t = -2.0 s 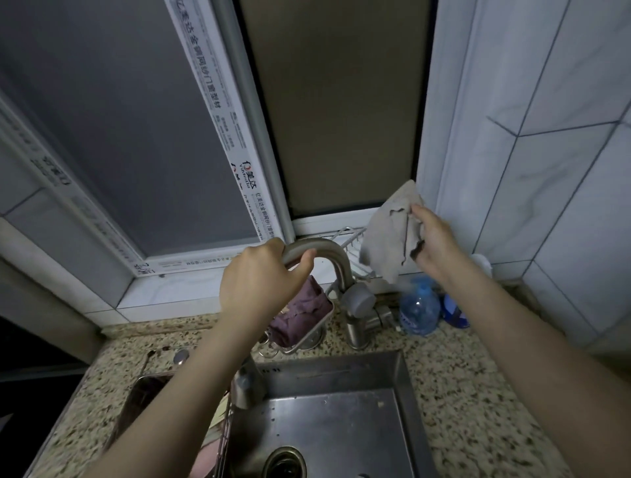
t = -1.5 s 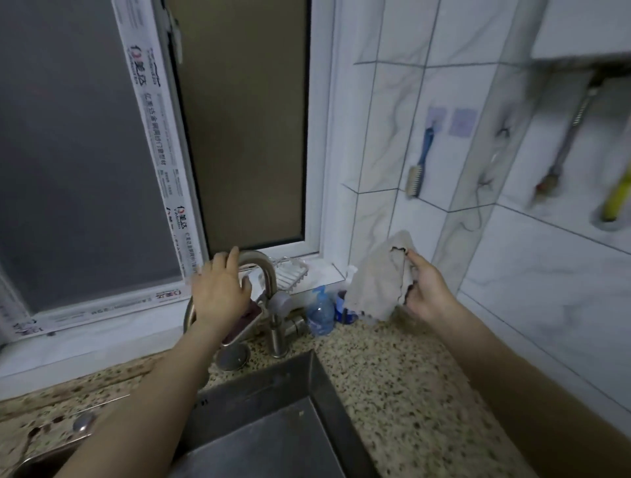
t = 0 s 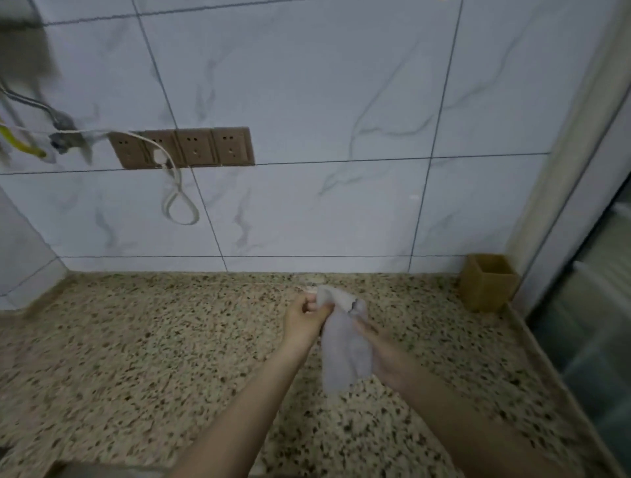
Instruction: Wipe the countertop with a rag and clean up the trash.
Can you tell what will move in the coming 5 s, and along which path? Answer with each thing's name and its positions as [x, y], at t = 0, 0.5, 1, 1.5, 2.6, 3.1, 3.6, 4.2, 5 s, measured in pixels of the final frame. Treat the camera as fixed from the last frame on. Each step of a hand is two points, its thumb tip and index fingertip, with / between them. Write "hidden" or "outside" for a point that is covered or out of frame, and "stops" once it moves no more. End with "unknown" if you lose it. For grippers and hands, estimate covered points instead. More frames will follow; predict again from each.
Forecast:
gray cleaning rag: [344, 340] [466, 343] [527, 289] [489, 315] [469, 362] [456, 305] [446, 301] [429, 301] [453, 287]
left hand: [329, 306]/[325, 310] [407, 308]/[410, 315] [411, 313]/[404, 308] [416, 310]/[405, 304] [417, 315]/[404, 306] [397, 307]/[386, 300] [387, 308]/[378, 300] [386, 307]/[378, 300] [381, 307]/[377, 301]
right hand: [348, 320]/[340, 321] [470, 321]/[472, 327] [531, 297]/[526, 295] [482, 320]/[482, 319] [479, 345]/[471, 344] [483, 291]/[475, 297] [424, 298]/[445, 289] [422, 298]/[416, 295] [449, 281]/[445, 288]

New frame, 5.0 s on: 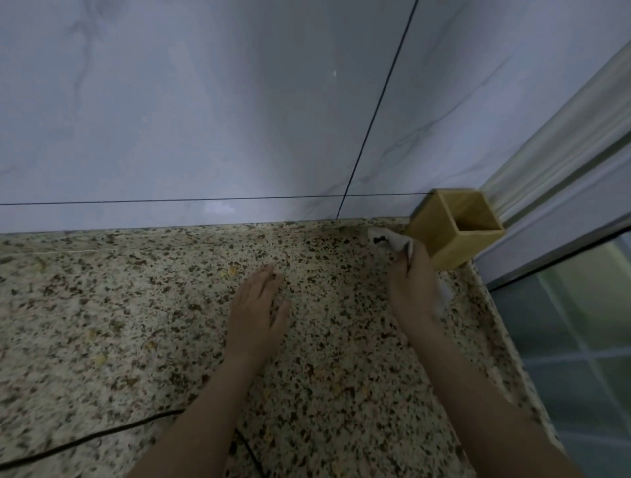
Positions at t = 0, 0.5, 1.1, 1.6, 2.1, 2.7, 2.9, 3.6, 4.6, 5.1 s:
gray cleaning rag: [406, 256] [382, 314] [409, 426] [437, 306] [445, 333] [489, 440] [483, 462] [331, 439] [463, 452] [411, 449]
left hand: [287, 298]/[281, 275] [289, 297]/[282, 277] [341, 314]/[336, 297] [369, 309]/[364, 285] [358, 303]/[361, 288] [353, 382]/[361, 355] [344, 403]/[352, 373] [234, 392]/[254, 367] [306, 405]/[322, 391] [248, 418]/[273, 402]
right hand: [402, 246]/[393, 257] [368, 310]/[351, 299] [421, 417]/[400, 414] [450, 322]/[443, 301] [468, 347]/[460, 320] [502, 456]/[487, 427] [483, 477]/[480, 442] [380, 442]/[357, 422] [437, 469]/[462, 416] [411, 450]/[410, 416]

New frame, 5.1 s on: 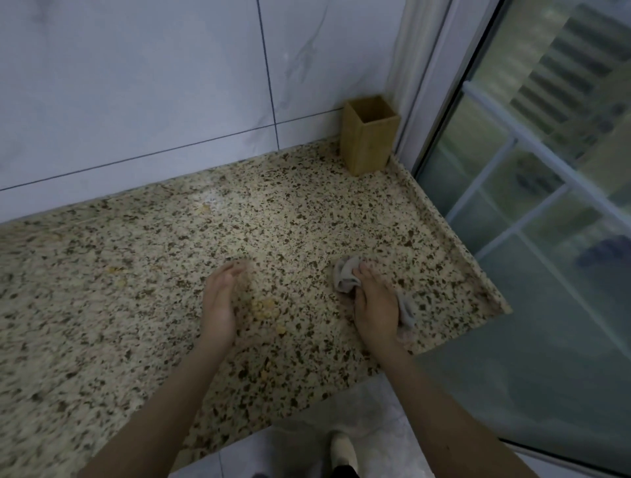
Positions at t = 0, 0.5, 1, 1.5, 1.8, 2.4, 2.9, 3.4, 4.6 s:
gray cleaning rag: [361, 286] [231, 310] [297, 215] [220, 204] [187, 210] [222, 276] [253, 313] [180, 323] [289, 313]
left hand: [228, 271]/[247, 267] [133, 290]/[157, 285] [112, 267]/[133, 259] [84, 261]/[99, 251] [60, 270]/[82, 258] [68, 340]/[90, 320] [39, 446]/[65, 411] outside/[17, 384] outside/[33, 433]
right hand: [360, 285]/[357, 266] [228, 295]/[230, 287] [302, 203]/[301, 206] [217, 201]/[215, 193] [182, 207]/[174, 208] [220, 270]/[209, 277] [248, 311]/[253, 298] [161, 313]/[165, 297] [293, 309]/[301, 294]

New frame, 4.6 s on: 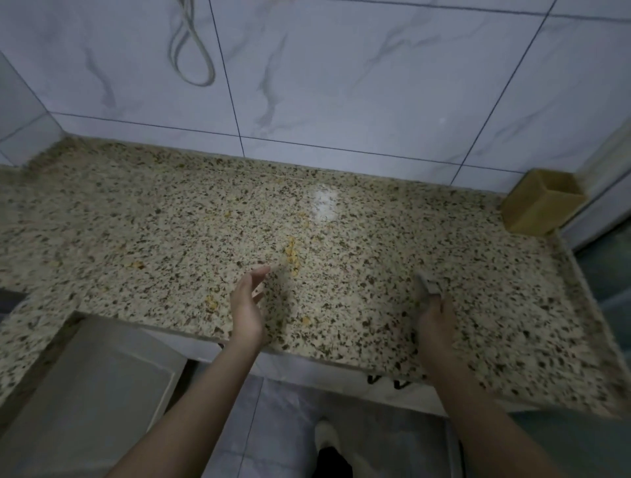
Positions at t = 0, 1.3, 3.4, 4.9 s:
gray cleaning rag: [427, 299] [299, 294] [52, 175] [33, 234]
left hand: [247, 274]/[271, 270] [102, 271]/[122, 264] outside outside
right hand: [437, 294]/[440, 292] [297, 281]/[308, 281] [44, 160]/[59, 168] [25, 239]/[11, 246]

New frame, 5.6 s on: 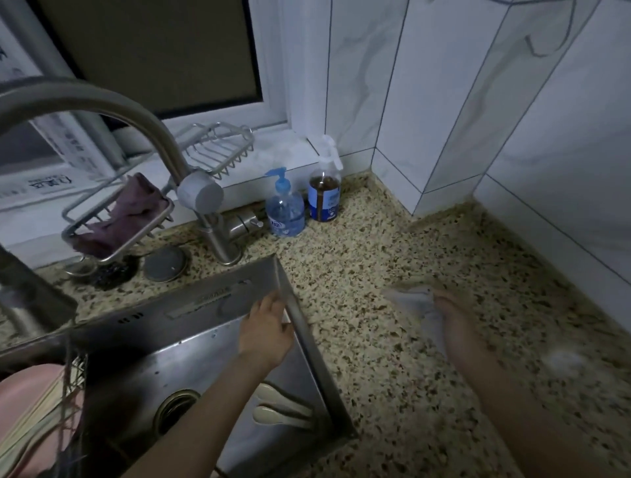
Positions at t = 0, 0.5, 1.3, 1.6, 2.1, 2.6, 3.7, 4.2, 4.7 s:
gray cleaning rag: [422, 310] [322, 264] [357, 348] [401, 402] outside [569, 357] [463, 225] [449, 254] [455, 226]
left hand: [286, 319]/[285, 292] [288, 326]/[300, 296] [281, 349]/[293, 322] [304, 374]/[324, 348] [385, 371]/[385, 349] [438, 317]/[430, 299] [400, 249]/[402, 235] [393, 247]/[402, 233] [392, 247]/[400, 233]
right hand: [432, 298]/[413, 299] [320, 256]/[308, 254] [346, 343]/[350, 356] [388, 390]/[394, 409] outside [591, 350]/[571, 350] [462, 215]/[455, 212] [452, 246]/[441, 254] [457, 217]/[444, 216]

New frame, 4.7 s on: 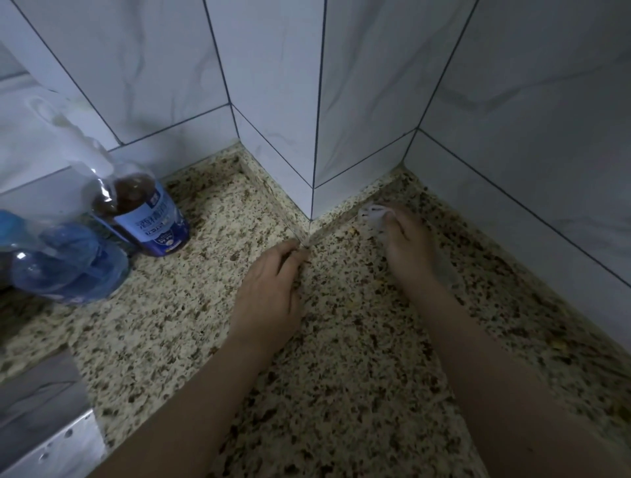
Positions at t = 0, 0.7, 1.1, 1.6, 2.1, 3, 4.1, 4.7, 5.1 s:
gray cleaning rag: [385, 225] [440, 260] [384, 230] [362, 316] outside [359, 258] [586, 361] [524, 472] outside
left hand: [285, 286]/[301, 252] [295, 280]/[304, 252] [283, 289]/[297, 242] [285, 310]/[293, 274] [310, 422]/[301, 356] [325, 325]/[320, 290] [429, 343]/[423, 310] [438, 352]/[428, 316] [388, 437]/[388, 393]
right hand: [387, 211]/[367, 209] [461, 245]/[440, 242] [387, 219]/[369, 218] [355, 297]/[332, 311] outside [362, 246]/[343, 255] [606, 370]/[574, 363] [531, 450]/[506, 467] outside

